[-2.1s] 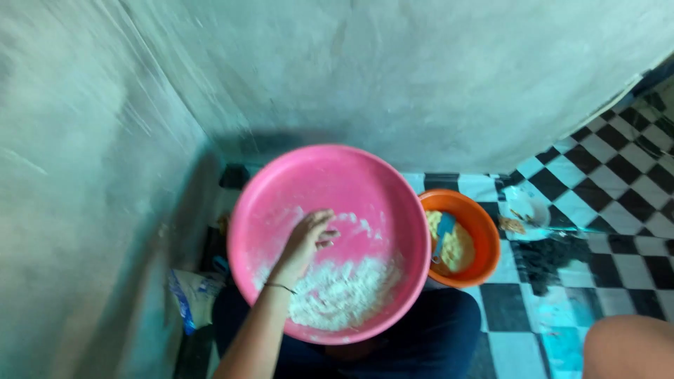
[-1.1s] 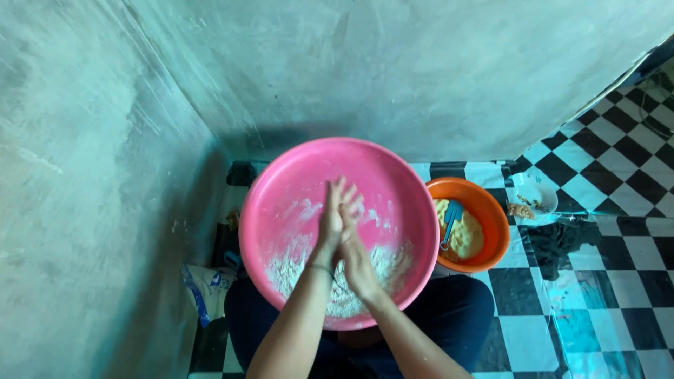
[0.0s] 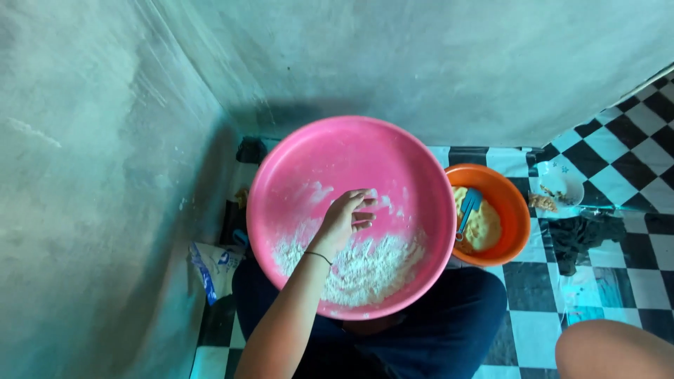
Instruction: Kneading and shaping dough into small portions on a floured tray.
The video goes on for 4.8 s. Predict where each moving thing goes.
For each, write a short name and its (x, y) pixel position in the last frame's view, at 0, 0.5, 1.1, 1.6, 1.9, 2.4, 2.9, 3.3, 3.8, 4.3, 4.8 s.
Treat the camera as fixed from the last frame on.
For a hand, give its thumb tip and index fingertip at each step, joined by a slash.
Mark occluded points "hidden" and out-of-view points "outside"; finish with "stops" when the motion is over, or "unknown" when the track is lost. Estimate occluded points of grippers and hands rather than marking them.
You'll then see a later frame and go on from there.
blue spatula: (468, 211) (468, 211) (468, 211) (468, 211) (477, 190) (503, 206) (481, 212) (477, 195) (477, 177) (465, 176) (478, 182)
left hand: (360, 195)/(367, 191) (345, 182)/(363, 179) (333, 193)/(343, 180) (390, 233)/(384, 216) (475, 297)/(483, 284) (457, 248)/(458, 250) (447, 250)/(447, 244) (451, 258)/(445, 248) (453, 256)/(442, 249) (452, 255)/(447, 250) (450, 249)/(450, 249)

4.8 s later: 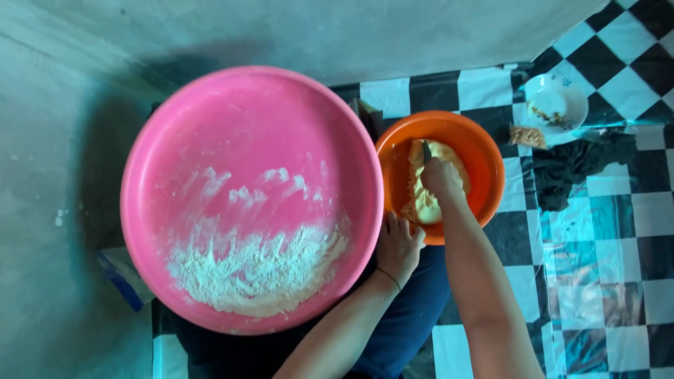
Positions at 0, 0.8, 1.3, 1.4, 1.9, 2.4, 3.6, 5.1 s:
blue spatula: (428, 157) (423, 173) (424, 192) (427, 188) (426, 198) (425, 205) (435, 213) (424, 185)
right hand: (423, 171)/(427, 171) (427, 194)/(430, 198) (429, 209)/(430, 212) (430, 209)/(431, 210) (440, 230)/(436, 228) (432, 222)/(434, 235) (441, 211)/(445, 221) (423, 194)/(430, 202)

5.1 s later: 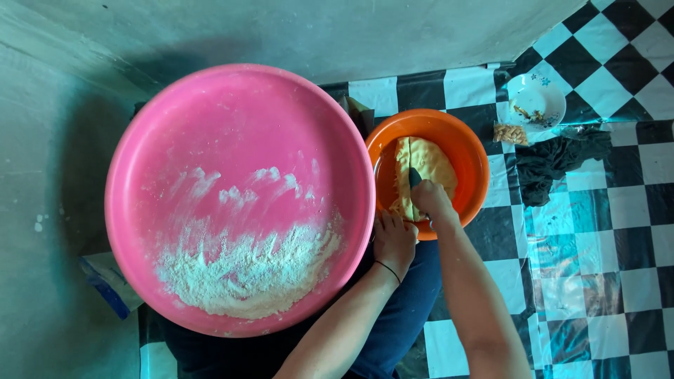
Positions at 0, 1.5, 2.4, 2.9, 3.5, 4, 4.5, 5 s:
blue spatula: (416, 181) (412, 153) (421, 216) (446, 163) (441, 167) stops
strip of yellow dough: (402, 177) (402, 177) (402, 177) (402, 177) (405, 180) (401, 179) (413, 191) (442, 197)
left hand: (410, 225)/(405, 222) (409, 229)/(408, 224) (416, 226)/(407, 222) (413, 220)/(410, 220) (411, 222)/(409, 220) (409, 221)/(408, 221) (421, 220)/(409, 204) (435, 201)/(433, 189)
right hand: (415, 190)/(421, 199) (411, 167)/(416, 172) (427, 206)/(436, 223) (449, 170)/(459, 163) (395, 149)/(403, 143) (387, 162)/(392, 147) (425, 187)/(423, 176) (447, 197)/(445, 179)

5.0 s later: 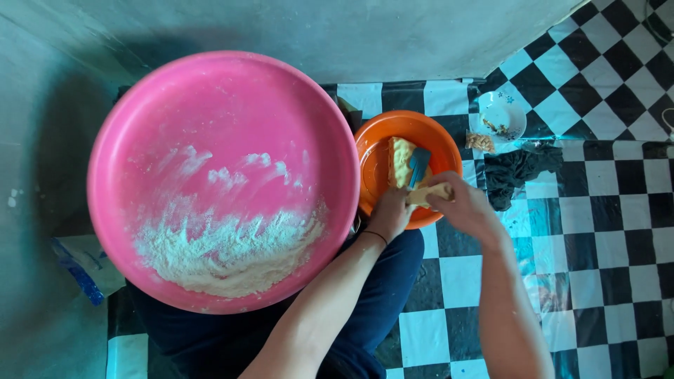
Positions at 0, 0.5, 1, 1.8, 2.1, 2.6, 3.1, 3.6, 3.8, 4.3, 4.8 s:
strip of yellow dough: (427, 195) (333, 169) (254, 171) (224, 160) (223, 167) (251, 161) (237, 177) (203, 204) (190, 195) (164, 204) (183, 219)
left hand: (413, 207)/(412, 196) (321, 164)/(316, 136) (232, 172)/(228, 138) (238, 163)/(230, 147) (231, 164)/(233, 149) (253, 167)/(252, 153) (260, 173)/(255, 156) (254, 209)/(251, 204) (240, 178)/(253, 177) (232, 159)/(237, 166) (226, 203)/(241, 161)
right hand: (429, 198)/(428, 182) (393, 168)/(391, 131) (302, 170)/(305, 147) (260, 166)/(248, 127) (263, 167)/(253, 144) (282, 166)/(271, 148) (256, 184)/(249, 144) (259, 193)/(265, 173) (245, 184)/(254, 170) (236, 210)/(226, 138) (225, 227)/(234, 214)

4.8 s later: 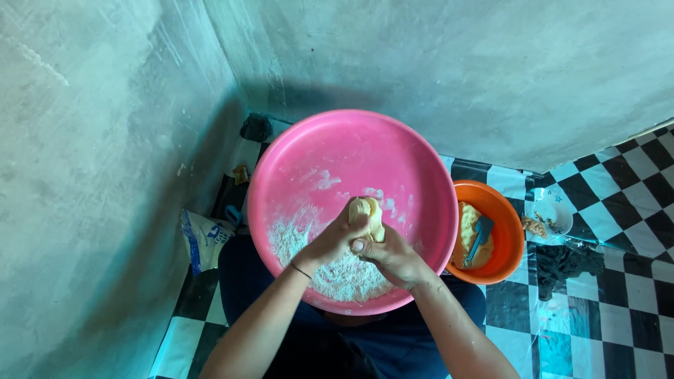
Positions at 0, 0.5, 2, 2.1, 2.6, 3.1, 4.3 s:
strip of yellow dough: (365, 217) (355, 213) (357, 168) (358, 176) (323, 184) (321, 190) (338, 175)
left hand: (375, 215)/(374, 188) (364, 189)/(352, 183) (353, 149)/(354, 158) (346, 149)/(350, 160) (338, 159)/(327, 157) (301, 143)/(300, 154) (346, 155)/(332, 144)
right hand: (350, 236)/(353, 229) (352, 244)/(363, 210) (345, 204)/(355, 177) (337, 201)/(351, 182) (325, 217)/(344, 195) (328, 213)/(337, 200) (321, 208)/(330, 191)

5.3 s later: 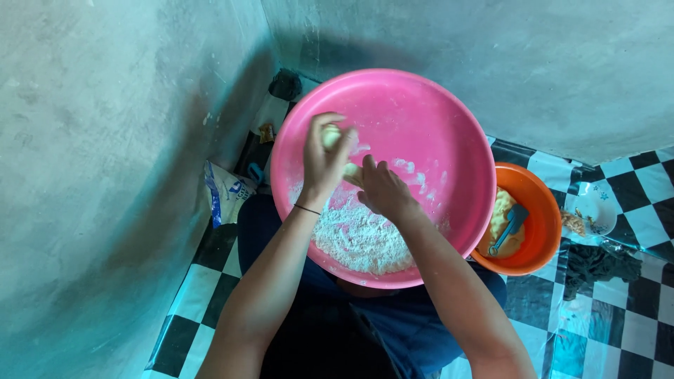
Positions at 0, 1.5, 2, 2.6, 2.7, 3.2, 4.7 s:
blue spatula: (510, 226) (510, 226) (537, 224) (542, 230) (542, 225) (543, 210) (353, 174)
strip of yellow dough: (342, 156) (371, 175) (365, 173) (364, 177) (366, 173) (361, 178) (345, 168)
left hand: (346, 123)/(334, 117) (378, 182)/(371, 168) (372, 179)/(372, 164) (365, 187)/(369, 153) (364, 185)/(358, 160) (364, 183)/(353, 168) (341, 177)/(337, 160)
right hand: (366, 187)/(370, 164) (474, 246)/(478, 246) (483, 253)/(486, 246) (489, 247)/(500, 244) (502, 249)/(511, 243) (485, 220)/(493, 219) (365, 196)/(366, 194)

